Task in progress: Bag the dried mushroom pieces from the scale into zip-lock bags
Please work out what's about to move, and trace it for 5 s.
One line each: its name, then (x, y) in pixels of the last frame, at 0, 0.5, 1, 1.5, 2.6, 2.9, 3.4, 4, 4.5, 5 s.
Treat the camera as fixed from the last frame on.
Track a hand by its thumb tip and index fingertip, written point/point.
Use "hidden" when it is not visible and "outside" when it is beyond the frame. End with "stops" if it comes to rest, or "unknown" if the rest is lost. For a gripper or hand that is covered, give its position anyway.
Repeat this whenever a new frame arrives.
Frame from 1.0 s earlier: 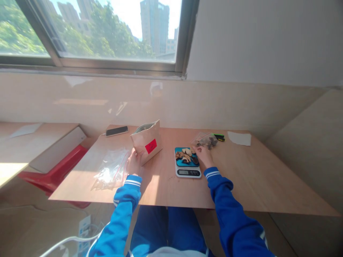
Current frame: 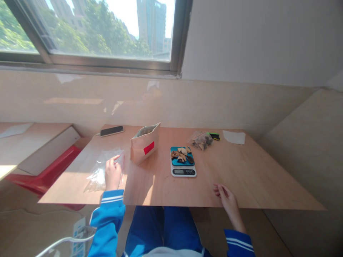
clear zip-lock bag: (105, 170) (104, 177) (155, 152) (150, 162) (161, 171) (162, 172) (163, 174) (158, 174) stops
dried mushroom pieces: (182, 155) (182, 155) (182, 155) (182, 155) (181, 156) (179, 156) (168, 158) (176, 155) (180, 155) (171, 161)
left hand: (118, 163)/(120, 157) (117, 170)/(118, 168) (154, 175)/(156, 166) (161, 180)/(162, 169) (153, 166)/(153, 168) (154, 166)/(152, 171) (155, 167)/(154, 168) (150, 169)/(149, 171) (149, 169)/(148, 171) unknown
right hand: (218, 185)/(214, 185) (210, 181)/(206, 182) (163, 175)/(160, 165) (166, 174)/(161, 170) (182, 160)/(183, 155) (185, 160)/(183, 154) (174, 160)/(166, 149) (172, 157)/(175, 150) (177, 153)/(175, 150) (164, 158)/(161, 147)

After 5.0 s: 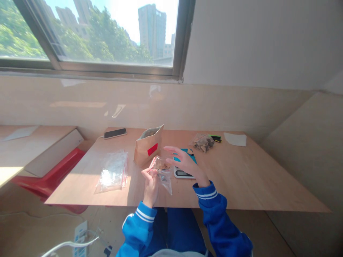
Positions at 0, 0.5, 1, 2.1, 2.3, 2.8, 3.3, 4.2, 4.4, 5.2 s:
clear zip-lock bag: (162, 174) (162, 174) (163, 175) (168, 172) (170, 174) (161, 181) (168, 180) (174, 173) (174, 174) (170, 177)
dried mushroom pieces: (174, 162) (162, 171) (163, 172) (168, 175) (170, 176) (161, 183) (167, 184) (173, 175) (173, 176) (169, 181)
right hand: (168, 159)/(165, 148) (190, 153)/(186, 151) (183, 147)/(181, 144) (178, 168)/(173, 167) (182, 167)/(177, 166) (176, 181)/(174, 181) (187, 170)/(184, 170) (196, 166)/(192, 166) (198, 166)/(193, 167) (189, 171)/(186, 171)

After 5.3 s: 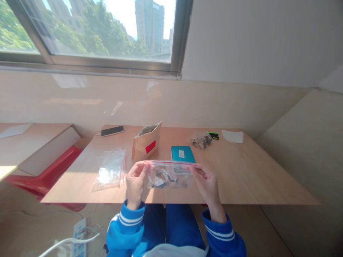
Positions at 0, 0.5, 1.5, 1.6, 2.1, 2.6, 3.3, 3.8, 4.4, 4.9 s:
left hand: (149, 164)/(150, 164) (151, 168)/(151, 168) (156, 167)/(157, 168) (157, 168)/(156, 169) (156, 170)/(155, 172) (154, 168)/(153, 172) (159, 169)/(157, 167) stops
right hand: (189, 167)/(187, 167) (195, 167)/(192, 166) (188, 166)/(187, 163) (189, 166)/(187, 165) (194, 165)/(191, 170) (193, 166)/(190, 169) (183, 167)/(181, 167) (183, 167)/(181, 169) (179, 167)/(178, 167) (177, 167)/(176, 168)

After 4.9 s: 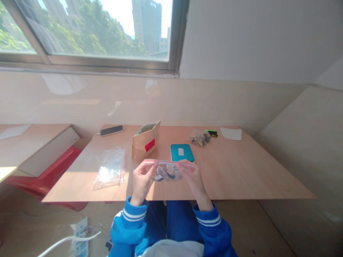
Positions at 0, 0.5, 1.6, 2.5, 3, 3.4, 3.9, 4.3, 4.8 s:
left hand: (158, 164)/(158, 164) (161, 166)/(162, 165) (164, 169)/(164, 170) (166, 170)/(165, 171) (162, 168)/(164, 169) (162, 168)/(165, 168) (165, 169)/(166, 168) (160, 167)/(160, 167) (157, 165)/(158, 168)
right hand: (176, 164)/(175, 165) (175, 164)/(174, 164) (174, 167)/(174, 170) (172, 169)/(171, 171) (178, 165)/(175, 170) (170, 169)/(170, 171) (173, 165)/(173, 170) (169, 168)/(168, 170) (174, 166)/(173, 172)

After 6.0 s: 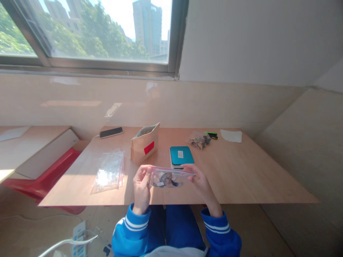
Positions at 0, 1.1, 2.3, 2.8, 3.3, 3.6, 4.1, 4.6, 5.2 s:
clear zip-lock bag: (169, 178) (217, 167) (207, 154) (215, 163) (197, 169) (178, 174) (165, 173) (164, 175) (171, 172)
dried mushroom pieces: (167, 179) (216, 168) (206, 156) (213, 164) (197, 170) (178, 176) (170, 176) (163, 175) (171, 173)
left hand: (150, 168)/(152, 171) (130, 142)/(131, 137) (137, 137)/(136, 132) (158, 173)/(161, 172) (172, 179)/(175, 181) (178, 176)/(182, 177) (166, 173)/(168, 177) (167, 174)/(167, 182) (152, 173)/(156, 183)
right hand: (186, 175)/(182, 168) (216, 166)/(222, 163) (210, 151)/(205, 146) (216, 157)/(214, 159) unknown

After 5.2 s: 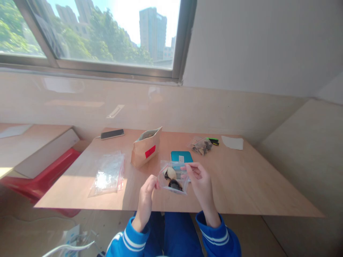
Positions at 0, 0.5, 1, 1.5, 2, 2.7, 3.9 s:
clear zip-lock bag: (173, 178) (163, 174) (161, 179) (160, 178) (160, 175) (159, 172) (156, 174)
dried mushroom pieces: (173, 179) (162, 177) (160, 180) (158, 182) (158, 178) (159, 176) (155, 175)
left hand: (153, 178)/(157, 188) (155, 179)/(159, 171) (156, 177)/(157, 172) (152, 178)/(153, 172) (155, 179)/(153, 173) (156, 175)/(154, 166) (151, 176)/(150, 170)
right hand: (187, 164)/(187, 167) (180, 167)/(182, 162) (164, 170)/(161, 164) (163, 172)/(157, 171) (165, 173)/(160, 171) (166, 170)/(161, 167) (160, 174)/(157, 168)

